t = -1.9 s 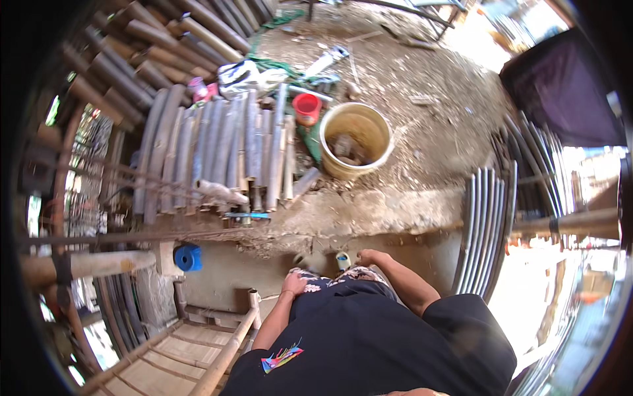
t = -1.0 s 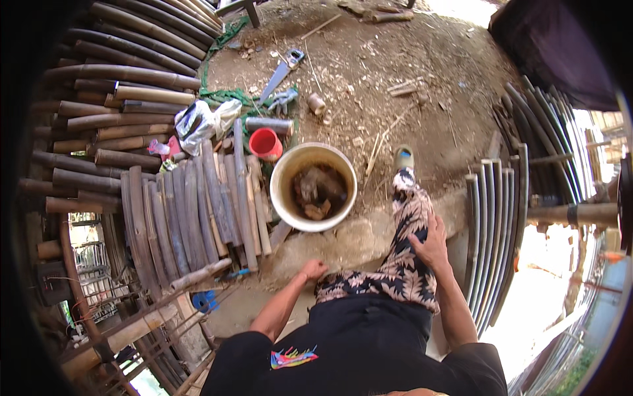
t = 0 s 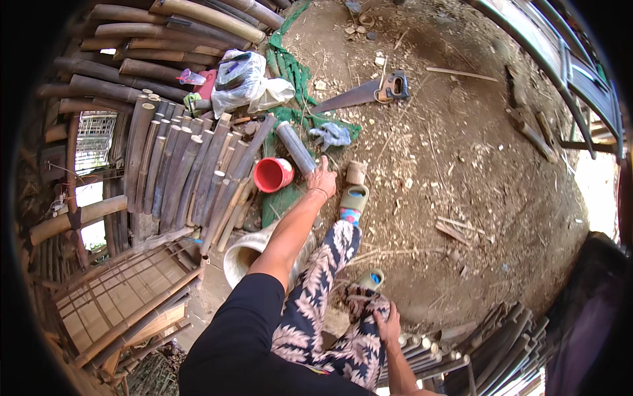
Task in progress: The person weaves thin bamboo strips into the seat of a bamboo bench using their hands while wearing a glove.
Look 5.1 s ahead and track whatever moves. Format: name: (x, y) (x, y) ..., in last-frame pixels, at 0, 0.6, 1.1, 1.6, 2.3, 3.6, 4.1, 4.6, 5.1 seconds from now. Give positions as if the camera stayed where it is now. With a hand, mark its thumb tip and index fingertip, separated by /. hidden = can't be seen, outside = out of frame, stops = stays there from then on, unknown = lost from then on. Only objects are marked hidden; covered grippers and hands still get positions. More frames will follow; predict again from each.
grey knit work glove: (330, 136) (354, 141) (421, 32) hidden hidden hidden hidden hidden hidden
left hand: (330, 182)/(332, 177) (351, 151)/(343, 146) (353, 24)/(392, 41) unknown
right hand: (374, 312)/(392, 302) (371, 302)/(390, 290) (501, 60)/(443, 65) unknown

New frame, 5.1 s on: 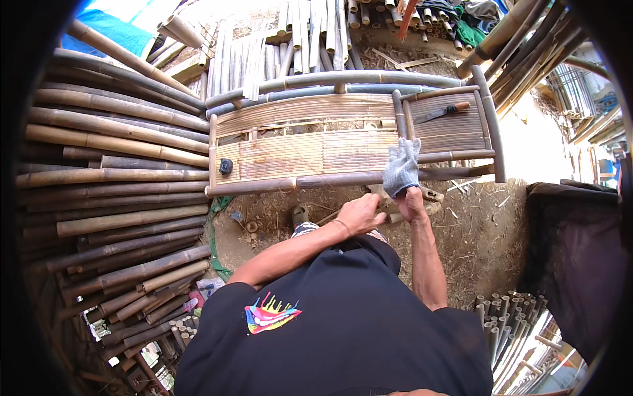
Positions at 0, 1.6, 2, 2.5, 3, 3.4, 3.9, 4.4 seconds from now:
grey knit work glove: (402, 168) (369, 181) (323, 169) (338, 207) (325, 260) (388, 206) (351, 145) (353, 153)
left hand: (382, 214)/(376, 204) (367, 221)/(360, 219) (315, 212)/(309, 212) (300, 225)/(296, 225) (270, 255)/(276, 257) (268, 255)/(270, 260) (315, 143)/(313, 141) (326, 145)/(325, 144)
right hand: (405, 174)/(394, 166) (378, 167)/(369, 153) (348, 149)/(331, 138) (321, 194)/(335, 196) (302, 246)/(317, 260) (379, 189)/(385, 191) (339, 141)/(345, 140) (340, 153)/(344, 154)

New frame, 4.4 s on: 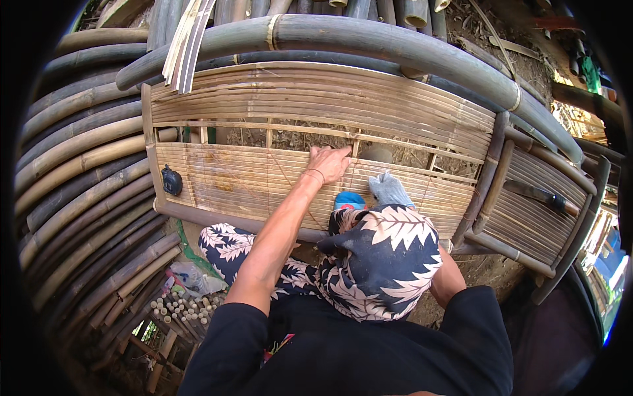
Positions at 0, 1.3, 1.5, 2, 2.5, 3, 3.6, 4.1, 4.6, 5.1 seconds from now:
grey knit work glove: (391, 190) (474, 291) (413, 209) (383, 191) (416, 167) (402, 205) (441, 284) (451, 207) (465, 285) (518, 320)
thin reddish-brown cord: (351, 174) (352, 176) (351, 177) (355, 173) (362, 159) (357, 174) hidden hidden hidden hidden
thin reddish-brown cord: (425, 191) (425, 191) (425, 191) (425, 191) (425, 191) (425, 191) (425, 191) (429, 188) (441, 224) (487, 257)
left hand: (347, 161)/(345, 151) (342, 161)/(340, 157) (348, 161)/(346, 157) (351, 161)/(347, 164) (352, 161)/(350, 161) (350, 162)/(348, 160) (337, 159)/(334, 147) (399, 180)/(411, 154) (408, 195)/(416, 171) (419, 191)/(412, 168)
right hand: (368, 185)/(374, 181) (466, 267)/(475, 270) (397, 191)/(414, 182) (360, 184)/(366, 184) (385, 158)/(388, 157) (380, 205)/(378, 192) (436, 272)/(441, 268) (438, 197)/(442, 191) (449, 268)/(459, 257) (512, 296)/(513, 297)

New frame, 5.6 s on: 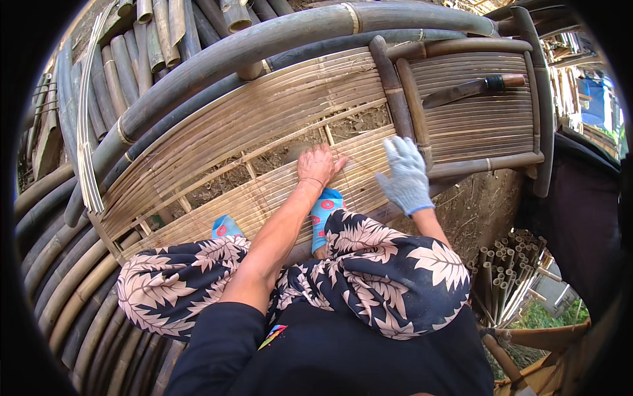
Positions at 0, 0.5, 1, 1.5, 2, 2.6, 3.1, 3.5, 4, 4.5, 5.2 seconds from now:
grey knit work glove: (405, 176) (362, 173) (439, 141) (360, 133) (363, 156) (486, 233) (389, 157) (408, 162) (373, 176) (402, 139) (396, 171)
thin reddish-brown cord: (348, 178) (340, 168) (373, 131) (330, 149) (334, 151) (428, 188) (347, 150) (342, 174) (337, 168) (355, 148) (350, 164)
left hand: (344, 159)/(321, 152) (340, 166)/(322, 150) (321, 144)/(315, 134) (319, 144)/(317, 146) (329, 152)/(327, 152) (327, 159)/(319, 144) (334, 155)/(321, 153) (332, 162)/(321, 146) (339, 169)/(325, 154) (339, 168)/(322, 149) (331, 165)/(321, 145)
right hand: (383, 171)/(391, 140) (346, 172)/(348, 170) (425, 118)/(427, 121) (341, 127)/(341, 130) (344, 150)/(339, 134) (485, 214)/(484, 217) (371, 145)/(379, 149) (391, 139)/(399, 139) (349, 160)/(350, 176) (374, 132)/(373, 138) (375, 166)/(376, 162)

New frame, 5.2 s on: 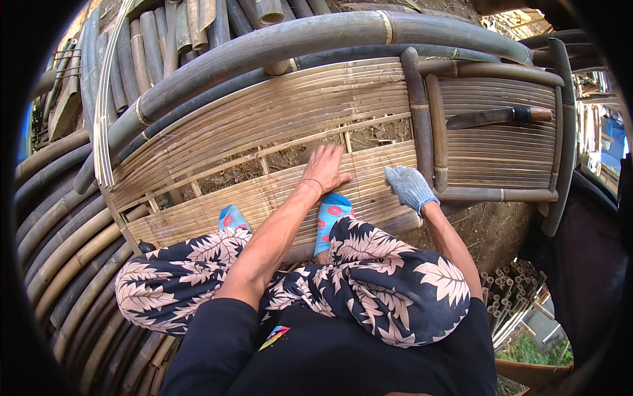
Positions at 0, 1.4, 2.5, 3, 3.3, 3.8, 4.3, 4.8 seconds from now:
grey knit work glove: (410, 187) (490, 208) (372, 153) (471, 253) (454, 239) (389, 170) (385, 178) (417, 151)
thin bamboo strip: (260, 153) (252, 169) (261, 172) (259, 171) (251, 169) (254, 171) (265, 167) (261, 170)
thin reddish-brown cord: (366, 172) hidden (342, 151) (433, 198) (357, 169) (353, 171) (351, 170) (364, 157)
left hand: (347, 172)/(339, 149) (347, 161)/(342, 142) (334, 150)/(331, 149) (338, 146)/(332, 145) (345, 149)/(339, 149) (347, 149)/(341, 152) (343, 155)/(338, 146) (347, 170)/(335, 149)
right hand: (391, 179)/(392, 175) (476, 181)/(468, 181) (350, 144)/(349, 133) (484, 232)/(479, 239) (450, 220)/(454, 217) (370, 156)/(377, 143) (361, 165)/(370, 172) (390, 143)/(393, 146)

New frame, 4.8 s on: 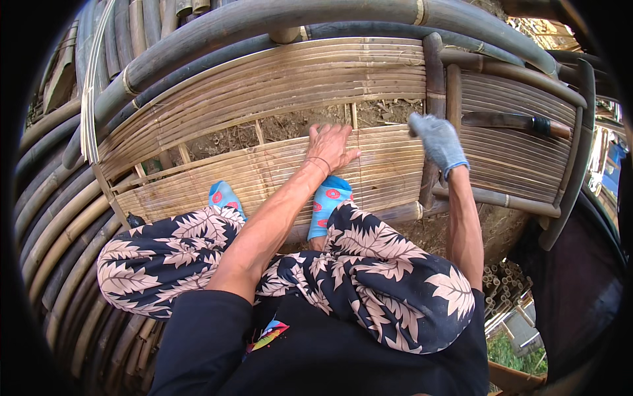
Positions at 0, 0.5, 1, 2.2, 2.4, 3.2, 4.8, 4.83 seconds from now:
grey knit work glove: (440, 142) (413, 183) (478, 190) (435, 210) (408, 212) (360, 203) (312, 135) (312, 133)
thin bamboo strip: (263, 147) (269, 144) (226, 154) stops
thin reddish-brown cord: hidden hidden (260, 174) (260, 174) (260, 174) (260, 174) (287, 136) (288, 136)
thin reddish-brown cord: (381, 142) (366, 157) (364, 151) stops
left hand: (359, 154)/(348, 130) (360, 148)/(350, 124) (285, 160)/(293, 151) (260, 139)/(256, 141) (69, 236)/(69, 199) (148, 201)/(150, 167) (275, 137)/(281, 127) (277, 138)/(281, 131)
right hand: (411, 130)/(413, 133) (395, 177)/(391, 171) (472, 165)/(472, 168) (412, 173)/(420, 176) (383, 181)/(393, 182) (338, 179)/(343, 181) (295, 135)/(299, 134) (294, 136)/(298, 135)

